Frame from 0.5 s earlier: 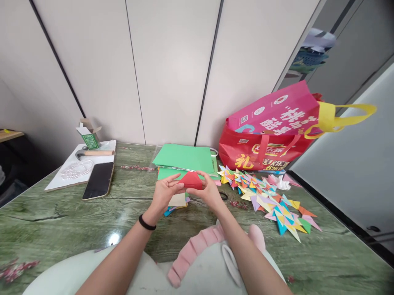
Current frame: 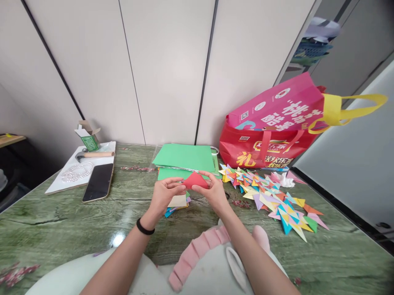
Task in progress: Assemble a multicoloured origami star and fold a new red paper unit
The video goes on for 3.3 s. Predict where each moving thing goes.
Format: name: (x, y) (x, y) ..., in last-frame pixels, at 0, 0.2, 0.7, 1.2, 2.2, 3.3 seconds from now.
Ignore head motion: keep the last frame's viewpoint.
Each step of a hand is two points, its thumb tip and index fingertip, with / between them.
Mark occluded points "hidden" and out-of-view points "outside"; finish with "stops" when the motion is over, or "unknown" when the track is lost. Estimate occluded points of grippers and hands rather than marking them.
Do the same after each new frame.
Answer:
red folded origami paper: (196, 181) (195, 180) (186, 183) (187, 190) (184, 192) (186, 195)
left hand: (188, 187)/(184, 179) (186, 186)/(183, 173) (187, 186)/(185, 184) (186, 184)/(184, 185) (187, 183)/(186, 183) (189, 185)/(187, 186)
right hand: (193, 186)/(198, 172) (194, 186)/(198, 172) (191, 186)/(194, 174) (191, 186)/(190, 184) (188, 189)/(185, 188) (190, 192)/(189, 187)

